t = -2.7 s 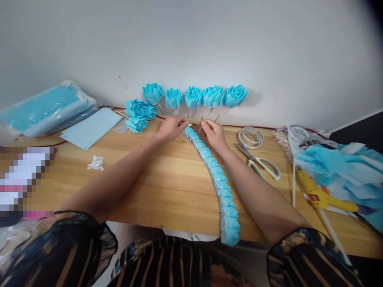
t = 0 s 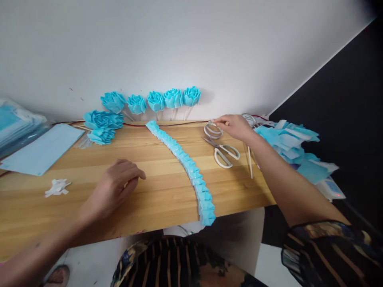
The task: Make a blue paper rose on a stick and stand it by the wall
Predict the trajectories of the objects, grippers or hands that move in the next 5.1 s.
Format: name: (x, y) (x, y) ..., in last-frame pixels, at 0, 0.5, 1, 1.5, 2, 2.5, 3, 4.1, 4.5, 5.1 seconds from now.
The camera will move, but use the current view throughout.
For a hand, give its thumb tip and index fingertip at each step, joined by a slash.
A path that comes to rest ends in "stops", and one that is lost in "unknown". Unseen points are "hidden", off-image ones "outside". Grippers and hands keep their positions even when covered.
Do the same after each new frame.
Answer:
white tape roll: (213, 129) (212, 128) (218, 125) (203, 124) (199, 130) (199, 131) (196, 135) (194, 145) (191, 142) (214, 123)
left hand: (137, 174)/(142, 180) (179, 171)/(186, 179) (230, 171)/(238, 170) (187, 135)/(182, 139) (184, 138)/(182, 140) (186, 141)/(184, 146) (182, 138)/(180, 142) (190, 148)/(189, 151) (193, 151)/(195, 141) (179, 142)/(178, 145)
right hand: (216, 124)/(213, 124) (213, 137)/(215, 138) (222, 125)/(221, 129) (199, 136)/(200, 139) (194, 144)/(194, 145) (196, 143)/(196, 142) (194, 145)/(194, 146) (197, 149)/(197, 151) (193, 151)/(193, 153) (217, 126)/(213, 125)

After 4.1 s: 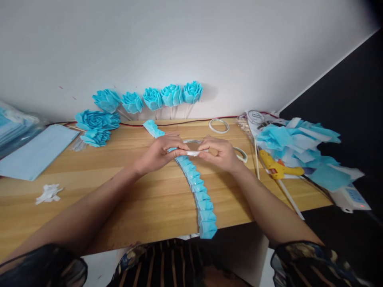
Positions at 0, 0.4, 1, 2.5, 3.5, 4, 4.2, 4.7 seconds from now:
white tape roll: (193, 148) (190, 145) (218, 122) (219, 125) stops
thin wooden stick: (257, 159) (257, 159) hidden (227, 136) (138, 162) stops
left hand: (189, 152)/(188, 155) (192, 156)/(194, 145) (177, 144)/(177, 147) (184, 150)/(187, 151) (129, 164)/(136, 164) stops
right hand: (197, 153)/(197, 154) (192, 155)/(193, 156) (221, 125)/(217, 123) (215, 147)/(216, 144) (162, 125)/(159, 125) (156, 122)/(153, 124) (154, 123)/(153, 126) (156, 121)/(156, 122)

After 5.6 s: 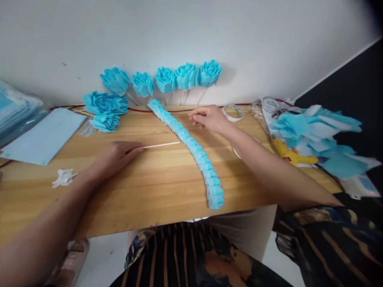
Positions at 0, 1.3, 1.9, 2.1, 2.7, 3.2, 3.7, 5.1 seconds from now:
pleated blue paper strip: (194, 147) (179, 135) (181, 138) stops
thin wooden stick: hidden (153, 148) (154, 154) (155, 155) (154, 152) (156, 154) (159, 157) (169, 194)
right hand: (192, 118)/(188, 117) (187, 136)/(185, 139) (196, 129)/(194, 134) (195, 130)/(193, 135) (194, 131)/(191, 135) (193, 129)/(192, 134) (205, 175)/(204, 179) (220, 188)/(214, 187)

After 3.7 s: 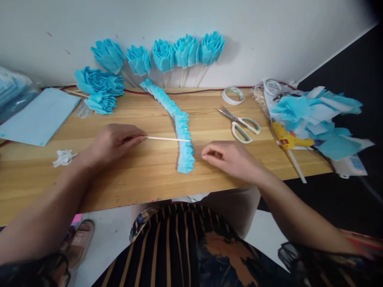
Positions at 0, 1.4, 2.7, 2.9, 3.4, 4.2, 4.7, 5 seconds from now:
thin wooden stick: (159, 138) (170, 172) stops
left hand: (145, 139)/(145, 140) (148, 172)/(159, 171) (147, 172)/(158, 170) (147, 173)/(159, 170) (148, 174)/(159, 169) stops
right hand: (204, 155)/(203, 159) (218, 167)/(212, 167) (217, 173)/(211, 170) (216, 178)/(207, 175) (216, 182)/(205, 181) (209, 185)/(199, 180) (221, 178)/(214, 175) (211, 179)/(201, 176)

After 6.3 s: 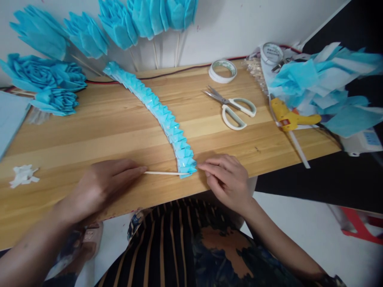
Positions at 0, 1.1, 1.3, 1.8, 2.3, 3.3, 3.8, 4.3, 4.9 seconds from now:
pleated blue paper strip: (162, 113) (162, 113) (162, 113) (162, 113) (163, 117) (72, 4) (82, 14) (74, 7) (85, 9)
thin wooden stick: (156, 173) (155, 172) (153, 172) (150, 172) (151, 172) (124, 130) (121, 131) (122, 133) (127, 136)
left hand: (130, 178)/(146, 171) (133, 176)/(145, 170) (132, 174)/(142, 169) (132, 171)/(141, 170) (133, 171)/(135, 175) (114, 129)/(121, 129) (114, 130)/(121, 128) (114, 131)/(116, 134) (114, 132)/(115, 137)
right hand: (209, 171)/(198, 168) (209, 173)/(197, 169) (213, 159)/(200, 154) (162, 82)/(157, 81) (133, 77)/(133, 80) outside outside outside outside

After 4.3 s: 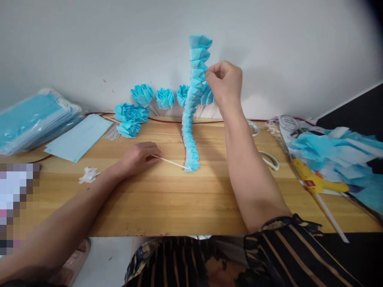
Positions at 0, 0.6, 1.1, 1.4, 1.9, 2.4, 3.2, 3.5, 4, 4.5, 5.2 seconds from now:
right hand: (208, 74)/(206, 76) (202, 76)/(205, 80) (205, 78)/(204, 80) (205, 78)/(203, 80) (204, 79)/(203, 81) (204, 79)/(204, 83) (203, 79)/(203, 83) (203, 79)/(202, 82) (204, 79)/(203, 82) (204, 79)/(202, 81) (209, 82)/(203, 84)

